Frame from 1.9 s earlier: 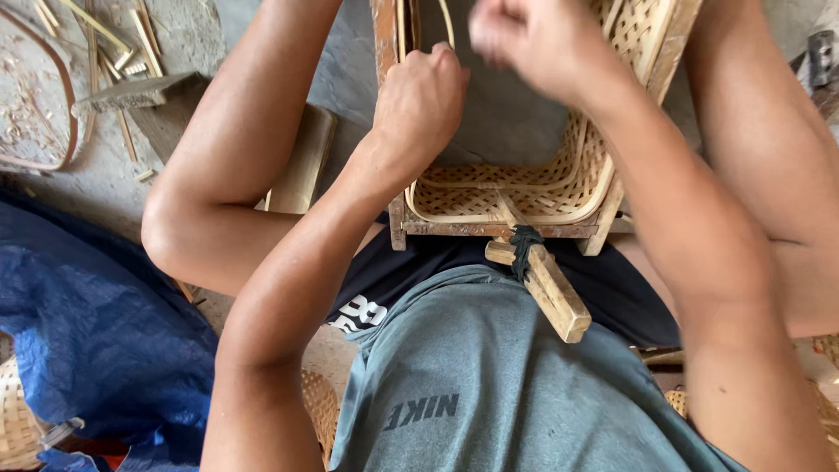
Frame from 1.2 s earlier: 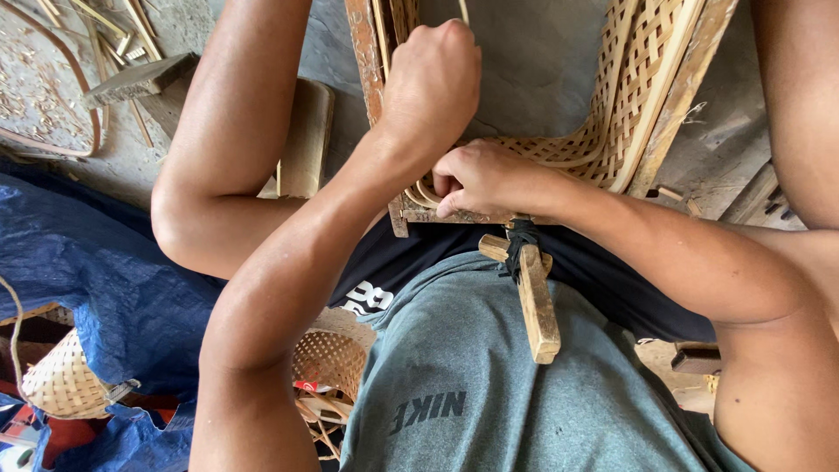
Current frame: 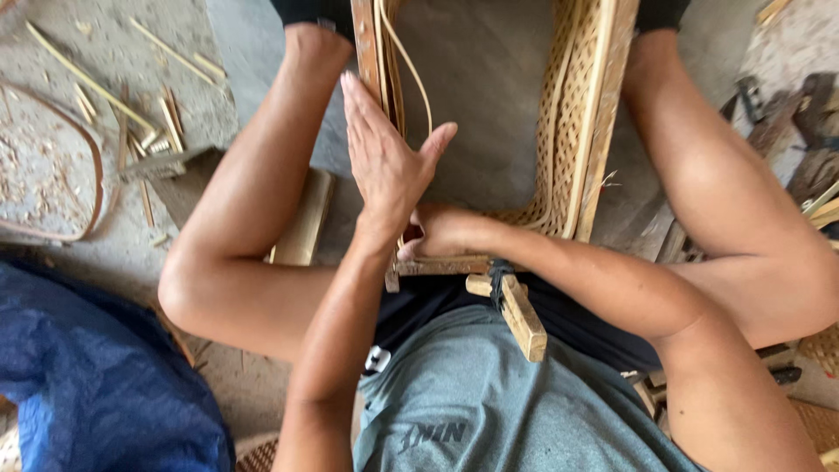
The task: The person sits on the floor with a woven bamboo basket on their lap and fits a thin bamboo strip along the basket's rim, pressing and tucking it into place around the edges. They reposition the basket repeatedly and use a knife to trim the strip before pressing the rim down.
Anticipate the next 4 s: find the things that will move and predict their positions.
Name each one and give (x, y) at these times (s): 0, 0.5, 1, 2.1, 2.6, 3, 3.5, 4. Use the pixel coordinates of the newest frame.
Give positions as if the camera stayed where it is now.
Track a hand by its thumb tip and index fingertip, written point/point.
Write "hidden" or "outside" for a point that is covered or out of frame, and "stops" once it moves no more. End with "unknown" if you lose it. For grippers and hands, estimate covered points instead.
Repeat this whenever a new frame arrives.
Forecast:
woven bamboo basket in wooden frame: (488, 111) (486, 130) (494, 106) (478, 117) (481, 123) (489, 141) (473, 102) (475, 104)
thin bamboo rim strip: (419, 85) (419, 66) (417, 56) (418, 88) (408, 95) (409, 94) (419, 123) (424, 126)
left hand: (450, 120)/(345, 69) (431, 101)/(345, 54) outside (437, 112)/(344, 65) (417, 121)/(336, 79) (418, 112)/(334, 73) (612, 105)/(585, 99) (603, 124)/(588, 123)
right hand: (403, 258)/(410, 240) (411, 233)/(408, 221) outside (626, 167)/(660, 128) (555, 240)/(591, 214) (555, 235)/(591, 206) (579, 227)/(594, 200) outside

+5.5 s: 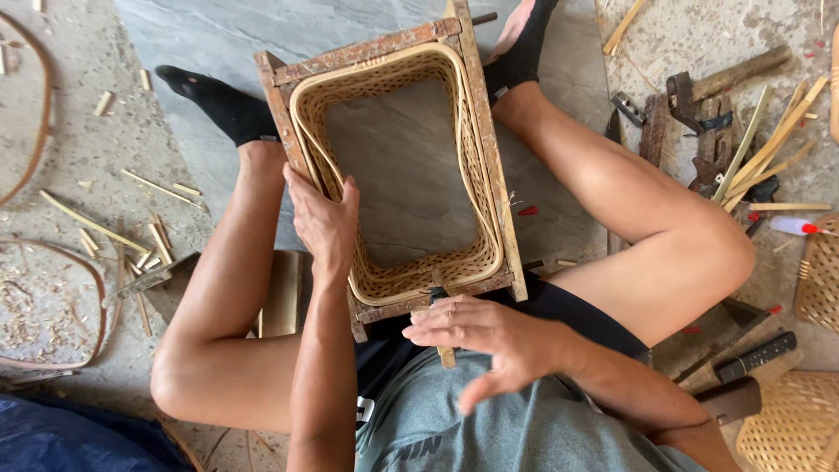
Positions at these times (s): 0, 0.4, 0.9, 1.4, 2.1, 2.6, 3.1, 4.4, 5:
woven bamboo basket in wooden frame: (396, 170) (397, 172) (393, 174) (369, 191) (406, 180) (406, 183) (400, 176) (408, 180) (414, 180)
thin bamboo rim strip: (336, 177) (337, 173) (330, 173) (310, 194) (344, 189) (355, 195) (350, 193) (347, 193) (345, 171)
knife with dark pointed blade: hidden hidden hidden hidden (659, 52) (452, 17) hidden (635, 101) (532, 135)
left hand: (351, 181)/(279, 167) (345, 176)/(283, 159) (346, 188)/(290, 167) (324, 205)/(267, 184) (336, 75)/(320, 51) (357, 82)/(352, 61) (356, 84)/(348, 62) (328, 144)/(268, 132) (354, 176)/(282, 158)
right hand: (459, 392)/(420, 325) (431, 376)/(410, 323) (500, 302)/(490, 263) (650, 203)/(650, 191) (528, 38)/outside (512, 10)/(471, 13) unknown

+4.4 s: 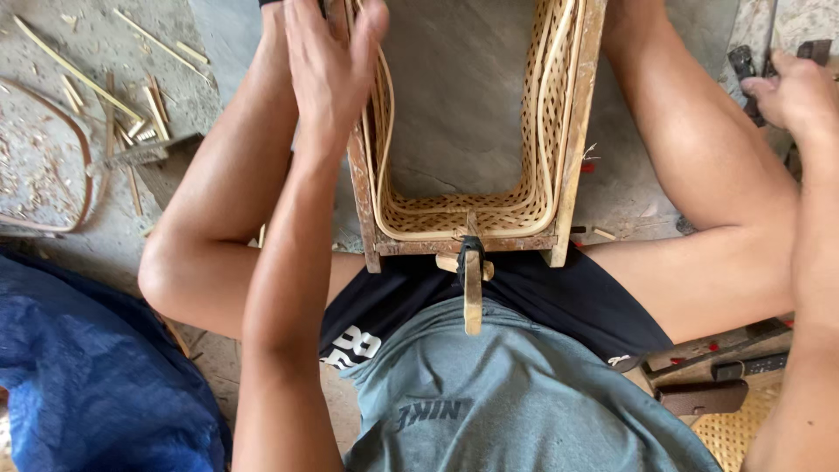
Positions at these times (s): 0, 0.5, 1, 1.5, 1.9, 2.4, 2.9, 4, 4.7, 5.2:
woven bamboo basket in wooden frame: (469, 98) (472, 99) (465, 98) (444, 104) (441, 103) (462, 115) (468, 122) (468, 145) (468, 128) (463, 118)
thin bamboo rim strip: (391, 98) (391, 69) (379, 71) (373, 82) (374, 80) (384, 93) (383, 96) (373, 196) (381, 93) (376, 96)
wooden clamp with black binding: (472, 275) (470, 280) (621, 199) (784, 111) stops
knife with dark pointed blade: (768, 59) (693, 71) hidden hidden hidden hidden hidden hidden hidden hidden
left hand: (381, 25)/outside (399, 78)/(317, 32) (382, 80)/(317, 36) (380, 90)/(314, 46) (383, 90)/(313, 46) (396, 93)/(315, 45) (387, 102)/(320, 57) (376, 88)/(358, 105) (389, 81)/(343, 63) (375, 102)/(327, 68)
right hand: (740, 67)/(759, 41) (458, 344)/(448, 281) unknown

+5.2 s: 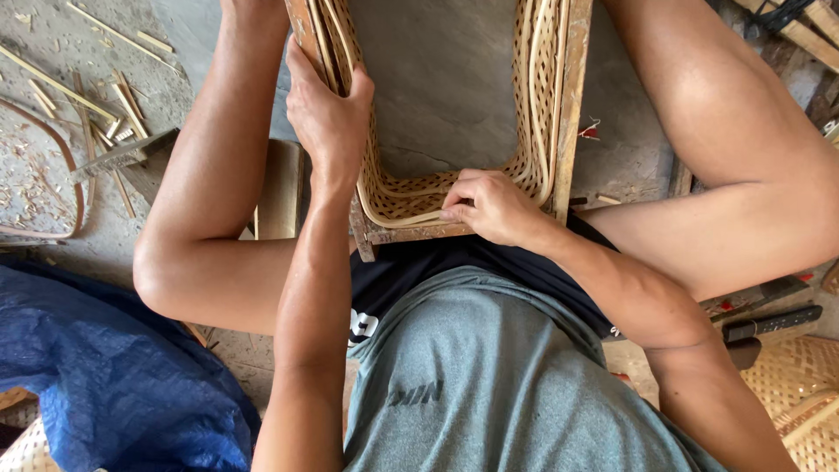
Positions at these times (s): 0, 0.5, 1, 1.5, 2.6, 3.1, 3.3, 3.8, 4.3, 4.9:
woven bamboo basket in wooden frame: (448, 79) (452, 108) (428, 69) (428, 68) (445, 100) (455, 126) (454, 118) (450, 92) (429, 72) (434, 59)
thin bamboo rim strip: (350, 63) (358, 165) (345, 54) (340, 61) (347, 68) (358, 164) (355, 139) (346, 56) (339, 58) (333, 32)
left hand: (350, 70)/(293, 37) (353, 54)/(321, 54) (389, 47)/(302, 6) (561, 47)/(532, 6) (350, 65)/(296, 31) unknown
right hand: (445, 213)/(451, 210) (458, 163)/(471, 87) (432, 229)/(437, 218) (426, 216)/(419, 198) (435, 217)/(439, 212) (441, 214)/(445, 210) (460, 167)/(449, 138) (464, 182)/(451, 164) (575, 86)/(588, 55) (607, 66)/(616, 34)

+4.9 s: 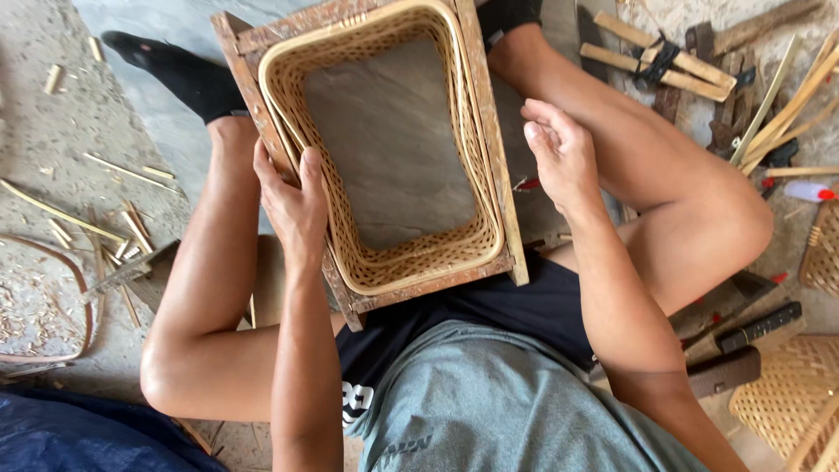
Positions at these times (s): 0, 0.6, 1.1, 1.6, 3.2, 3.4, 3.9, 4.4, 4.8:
woven bamboo basket in wooden frame: (383, 147) (385, 146) (385, 146) (385, 146) (392, 163) (403, 167) (397, 151) (404, 175) (423, 209)
thin bamboo rim strip: (299, 142) (307, 151) (317, 159) (317, 159) (316, 161) (317, 164) (313, 149) (319, 182) (328, 217)
left hand: (314, 149)/(258, 134) (326, 163)/(265, 134) (260, 153)/(264, 131) (421, 136)/(430, 138) (324, 162)/(248, 149) (325, 167)/(279, 148) (323, 146)/(266, 136) (319, 194)/(298, 181) (328, 264)/(323, 254)
right hand: (528, 127)/(529, 103) outside (504, 5)/outside (482, 32)/outside unknown

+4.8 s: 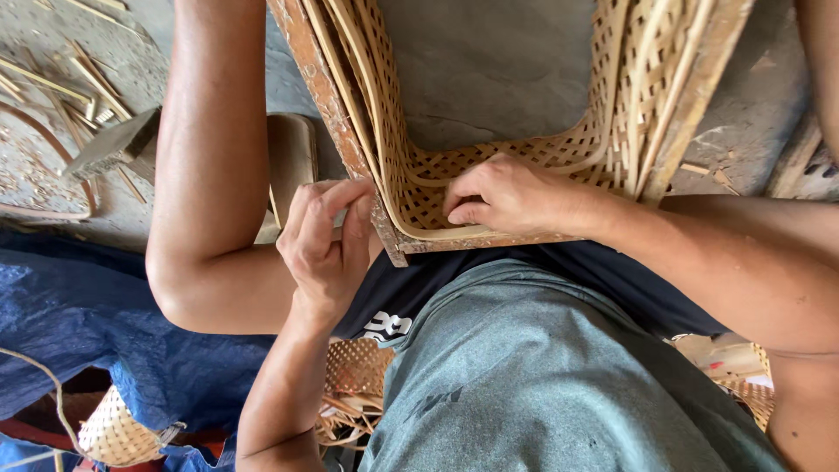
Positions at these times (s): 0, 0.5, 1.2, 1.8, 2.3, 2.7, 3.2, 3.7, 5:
woven bamboo basket in wooden frame: (505, 85) (503, 87) (493, 88) (510, 96) (505, 72) (492, 81) (493, 90) outside (533, 57)
thin bamboo rim strip: (366, 85) (367, 69) (360, 92) (379, 99) (365, 50) (349, 50) (359, 94) (306, 79) (408, 67)
left hand: (373, 190)/(367, 181) (389, 121)/(361, 60) (385, 196)/(387, 180) (407, 220)/(406, 203) (387, 99)/(357, 54) (365, 90)/(348, 103) (416, 213)/(423, 203) (387, 205)/(391, 193) (468, 189)/(464, 192)
right hand: (452, 220)/(450, 210) (441, 217)/(440, 208) (432, 221)/(433, 212) (444, 220)/(443, 212) (458, 224)/(461, 206) (430, 213)/(430, 208) (454, 235)/(455, 207) outside (740, 327)/(707, 264)

